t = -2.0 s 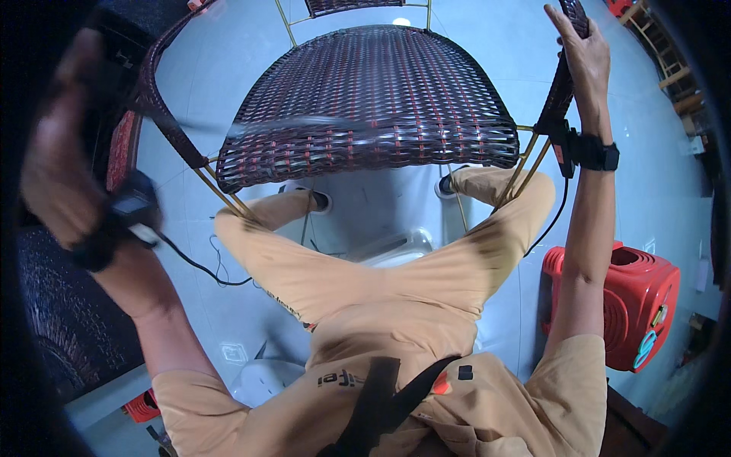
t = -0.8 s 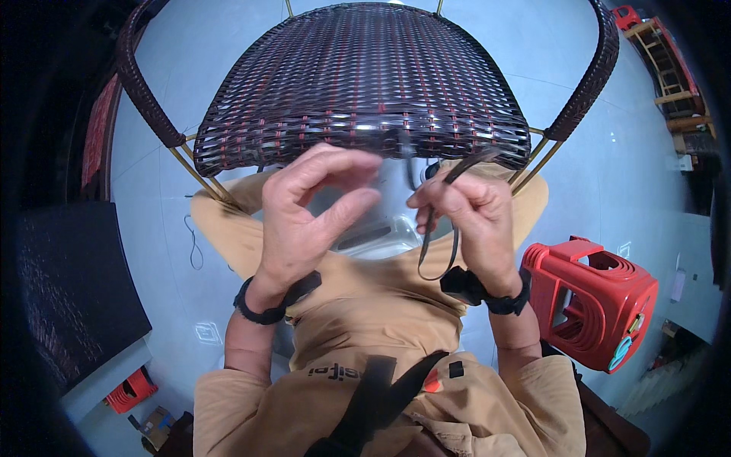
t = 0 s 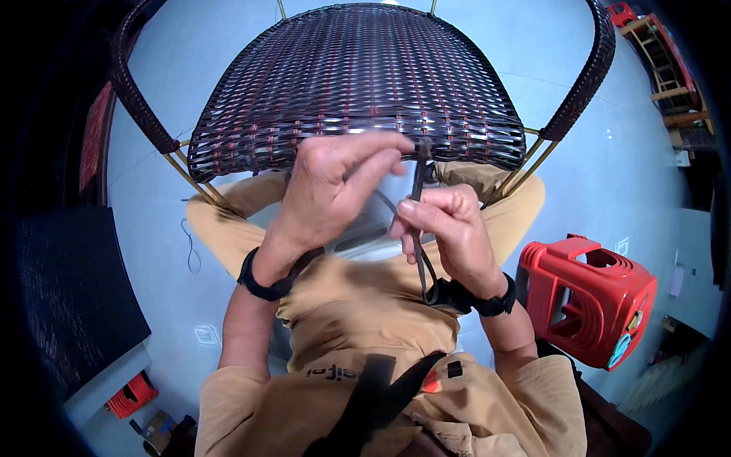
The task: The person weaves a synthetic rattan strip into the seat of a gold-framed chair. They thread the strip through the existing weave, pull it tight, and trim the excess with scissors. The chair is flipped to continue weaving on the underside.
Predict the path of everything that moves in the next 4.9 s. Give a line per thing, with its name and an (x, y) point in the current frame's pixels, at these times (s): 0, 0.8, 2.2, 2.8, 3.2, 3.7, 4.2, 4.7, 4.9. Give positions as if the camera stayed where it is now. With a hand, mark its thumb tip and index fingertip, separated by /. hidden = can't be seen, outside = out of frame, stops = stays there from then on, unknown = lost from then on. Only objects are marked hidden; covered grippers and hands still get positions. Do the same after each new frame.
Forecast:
dark synthetic rattan strip: (418, 194) (417, 220) (425, 304) (434, 284) (408, 310) (413, 245) (424, 292) (422, 302) (419, 302)
screwdriver with black and yellow handle: hidden hidden (630, 302) (483, 258) (441, 246) (441, 249) (444, 266) (440, 263) (436, 259)
left hand: (388, 156)/(402, 142) (376, 169)/(388, 176) (423, 250)/(430, 244) (398, 258)/(404, 248) (378, 259)/(385, 247) (410, 251)/(419, 244) (408, 246)/(417, 248) (407, 245)/(415, 254) (406, 244)/(413, 261)
right hand: (402, 204)/(397, 236) (440, 239)/(438, 232) (632, 304)/(633, 288) (476, 266)/(475, 248) (417, 259)/(422, 245) (422, 258)/(425, 246) (447, 275)/(441, 262) (439, 271)/(436, 259) (436, 268)/(434, 256)

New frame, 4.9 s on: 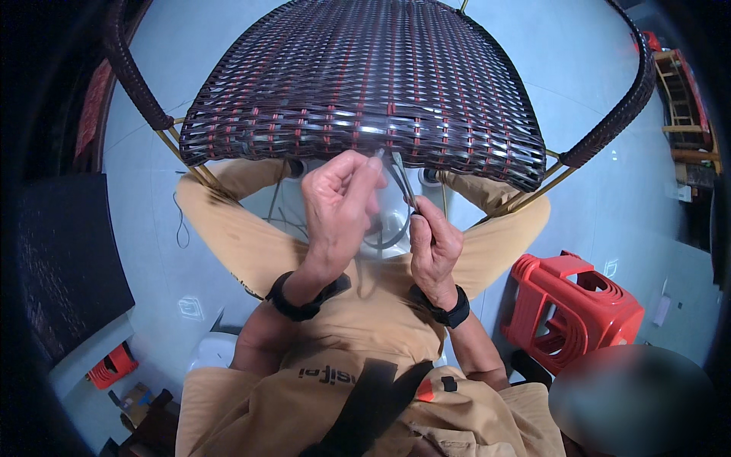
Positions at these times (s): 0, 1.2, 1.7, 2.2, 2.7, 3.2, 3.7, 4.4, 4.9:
dark synthetic rattan strip: (383, 244) (382, 248) (373, 258) (387, 259) (389, 255) (387, 250) (385, 244) (385, 242) (369, 245)
screwdriver with black and yellow handle: (415, 206) (415, 204) (417, 206) (491, 215) (473, 194) (428, 187) (415, 193) (414, 197) (414, 200)
left hand: (373, 158)/(380, 186) (382, 155)/(395, 173) (377, 170)/(381, 168) (384, 165)/(385, 166) (385, 166)/(378, 169) (384, 164)/(377, 168) (383, 162)/(376, 166) (387, 149)/(369, 149) (377, 171)/(377, 174)
right hand: (413, 217)/(413, 202) (414, 214)/(411, 198) (415, 214)/(413, 199) (490, 224)/(490, 212) (481, 207)/(470, 179) (439, 223)/(436, 181) (410, 210)/(420, 179) stops

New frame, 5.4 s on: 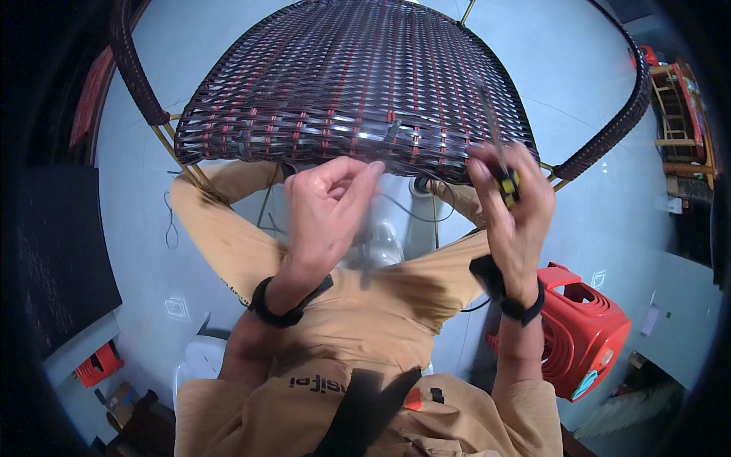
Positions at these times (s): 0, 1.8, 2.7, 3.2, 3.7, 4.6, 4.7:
dark synthetic rattan strip: (369, 234) (399, 67) (420, 126) (416, 128) (421, 102) (430, 81) (426, 83)
screwdriver with black and yellow handle: (505, 174) (423, 114) (482, 74) (486, 92) (495, 74) (485, 103) (480, 106)
right hand: (469, 170)/(475, 158) (382, 120)/(380, 123) (444, 62)/(437, 71) (463, 78)/(454, 78) (461, 57)/(459, 60) (453, 87)/(442, 101) (444, 93)/(434, 100)

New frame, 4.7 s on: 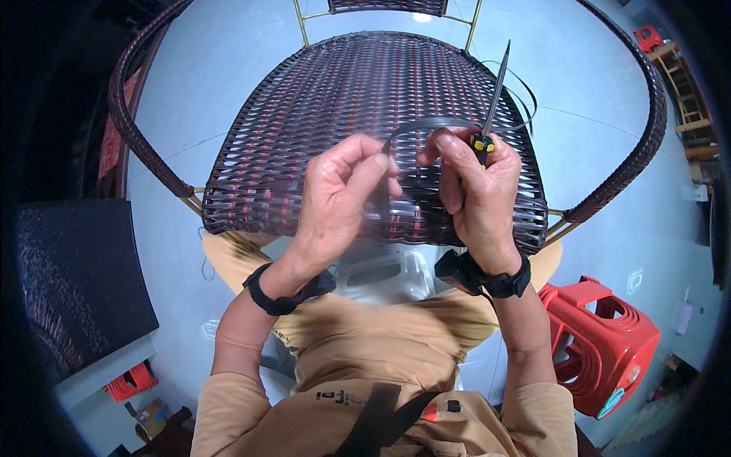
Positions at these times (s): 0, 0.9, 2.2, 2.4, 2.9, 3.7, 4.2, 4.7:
woven rattan chair with gold frame: (375, 126) (375, 126) (378, 134) (379, 134) (380, 136) (372, 165) (367, 162) (366, 162)
dark synthetic rattan strip: (425, 122) (344, 81) (365, 90) (364, 96) (377, 128) (238, 243) (299, 329) (316, 330)
screwdriver with black and yellow handle: (482, 139) (465, 147) (391, 249) (405, 242) (404, 259) (449, 278) (477, 284) (474, 280)
left hand: (385, 155)/(394, 170) outside outside outside (373, 15)/(372, 19) (196, 135)/(213, 138) (269, 265)/(276, 283) (274, 260)/(291, 271)
right hand: (444, 131)/(435, 138) (428, 139)/(429, 147) (396, 243)/(386, 227) (400, 238)/(394, 226) (397, 253)/(395, 244) (449, 277)/(444, 256) (458, 271)/(454, 283) (465, 262)/(447, 274)

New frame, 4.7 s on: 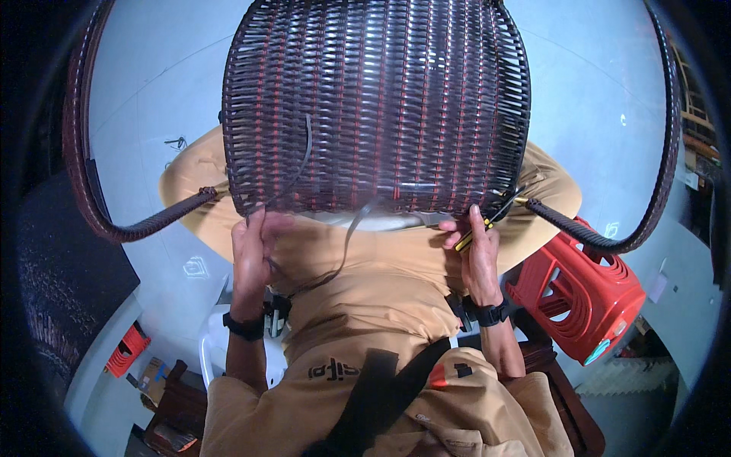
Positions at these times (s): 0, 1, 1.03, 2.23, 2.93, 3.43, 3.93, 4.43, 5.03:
woven rattan chair with gold frame: (376, 89) (390, 17) stops
dark synthetic rattan strip: (314, 283) (317, 199) (319, 202) (476, 191) (461, 213) (434, 210) (438, 213) (404, 198) (402, 192)
screwdriver with black and yellow handle: (484, 226) (513, 180) (515, 183) (553, 232) (512, 208) (460, 170) (467, 172) (471, 185) (468, 184)
left hand: (259, 208)/(279, 218) (235, 139)/(255, 148) (220, 149)/(249, 157) (401, 102)/(391, 63) (388, 135)/(411, 123) (408, 140)/(416, 126) (407, 182)/(414, 166) (298, 401)/(313, 383) (302, 327)/(315, 319)
right hand: (477, 206)/(455, 216) (498, 163)/(480, 162) (500, 164)/(482, 163) (531, 211)/(514, 216) (485, 194)/(472, 200) (431, 167)/(419, 179) (438, 166)/(426, 176) (444, 177)/(432, 186) (439, 178)/(428, 188)

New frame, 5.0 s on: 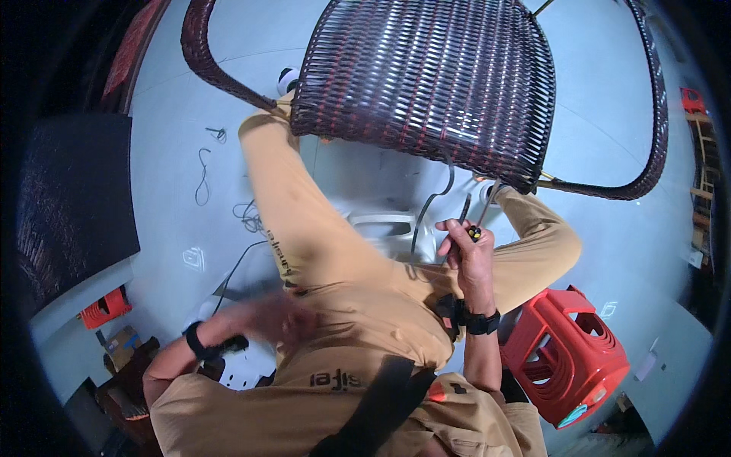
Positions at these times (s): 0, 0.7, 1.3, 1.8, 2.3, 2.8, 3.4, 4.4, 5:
dark synthetic rattan strip: (417, 226) (401, 252) (380, 217) (396, 223) (396, 227) (388, 229) (379, 229) (385, 234) (394, 242)
screwdriver with black and yellow handle: (475, 231) (455, 232) (455, 165) (456, 187) (452, 191) (449, 192) (441, 183) stops
left hand: (297, 327)/(311, 322) (444, 202)/(445, 201) (412, 149)/(418, 151) (423, 146)/(425, 148) (420, 149)/(423, 152) (419, 150)/(420, 152) (417, 157)/(417, 158) stops
right hand: (452, 220)/(440, 228) (433, 223)/(417, 231) (429, 156)/(431, 147) (438, 177)/(437, 168) (453, 199)/(450, 190) (447, 196)/(447, 188) (436, 190)/(443, 176) (438, 188)/(441, 176) (445, 187)/(446, 176)

